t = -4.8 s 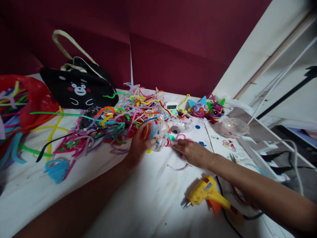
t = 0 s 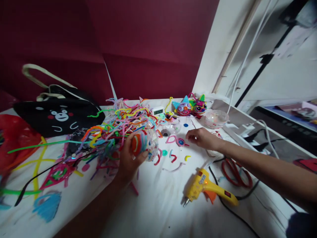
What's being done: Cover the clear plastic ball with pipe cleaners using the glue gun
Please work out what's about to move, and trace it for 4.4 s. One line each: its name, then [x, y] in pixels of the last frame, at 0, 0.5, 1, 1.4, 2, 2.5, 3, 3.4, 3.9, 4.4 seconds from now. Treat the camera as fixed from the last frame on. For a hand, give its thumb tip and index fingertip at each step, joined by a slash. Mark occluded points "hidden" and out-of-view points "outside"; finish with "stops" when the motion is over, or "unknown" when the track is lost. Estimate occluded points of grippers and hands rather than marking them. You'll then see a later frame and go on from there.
clear plastic ball with pipe cleaner spiral: [144, 144] [149, 146] [147, 146] [152, 151] [157, 156] stops
short pale pink pipe cleaner: [172, 171] [172, 171] [172, 171] [173, 171] [173, 154] [171, 157] [169, 157] [167, 156] stops
left hand: [147, 151]/[138, 134] [149, 153]/[142, 135] [149, 152]/[143, 135] [154, 157]/[149, 139] [160, 165]/[158, 144] stops
right hand: [191, 139]/[186, 142] [177, 151]/[173, 154] [180, 165]/[178, 167] [181, 172]/[183, 176] [177, 153]/[176, 157] [171, 161]/[174, 159] [170, 160]/[169, 160] [168, 158]/[169, 158] [165, 157]/[169, 158] [164, 157]/[168, 158]

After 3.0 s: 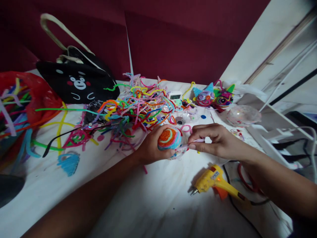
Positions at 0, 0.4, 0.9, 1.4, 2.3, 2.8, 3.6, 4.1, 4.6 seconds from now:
clear plastic ball with pipe cleaner spiral: [172, 142] [172, 142] [172, 142] [172, 142] [172, 142] [172, 143] [181, 162] [192, 183] [198, 193]
short pale pink pipe cleaner: [188, 145] [185, 144] [185, 142] [185, 141] [183, 139] [183, 139] [191, 157] [205, 176] [209, 182]
left hand: [174, 152]/[172, 128] [174, 152]/[174, 129] [176, 152]/[173, 130] [176, 152]/[173, 129] [172, 152]/[173, 127] [173, 155]/[176, 128] [180, 177]/[186, 144] [190, 211]/[198, 156] [190, 222]/[205, 165]
right hand: [190, 148]/[188, 148] [186, 146]/[187, 146] [184, 144]/[187, 146] [182, 144]/[186, 146] [184, 141]/[186, 141] [184, 143]/[186, 142] [197, 166]/[199, 158] [217, 189]/[213, 179] [222, 195]/[220, 187]

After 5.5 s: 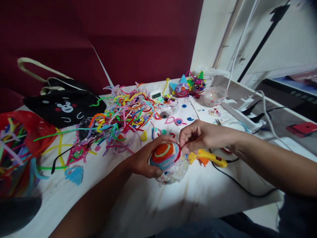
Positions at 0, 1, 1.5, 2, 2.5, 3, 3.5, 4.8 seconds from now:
clear plastic ball with pipe cleaner spiral: [169, 161] [167, 160] [170, 160] [173, 153] [172, 154] [175, 161] [174, 161] [156, 133]
short pale pink pipe cleaner: [177, 151] [175, 154] [177, 157] [179, 149] [178, 150] [180, 162] [178, 162] [156, 131]
left hand: [164, 181]/[175, 143] [165, 187]/[174, 142] [168, 183]/[177, 145] [168, 173]/[175, 138] [168, 179]/[177, 138] [168, 177]/[187, 149] [168, 176]/[184, 152] [160, 147]/[154, 121]
right hand: [183, 155]/[183, 151] [181, 152]/[178, 142] unknown

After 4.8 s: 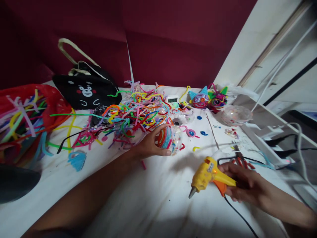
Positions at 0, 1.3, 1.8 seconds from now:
clear plastic ball with pipe cleaner spiral: [168, 139] [172, 144] [172, 145]
yellow glue gun: [209, 175] hidden [218, 163]
short pale pink pipe cleaner: [169, 137] [174, 140] [175, 142]
left hand: [171, 156]/[168, 126] [175, 160]/[174, 129] [176, 161]/[176, 131]

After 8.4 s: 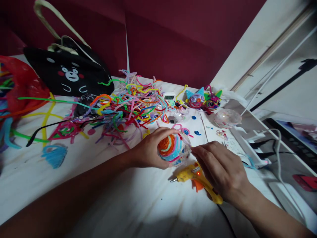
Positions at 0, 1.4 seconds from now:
right hand: [197, 160]/[190, 153] [187, 162]/[185, 160]

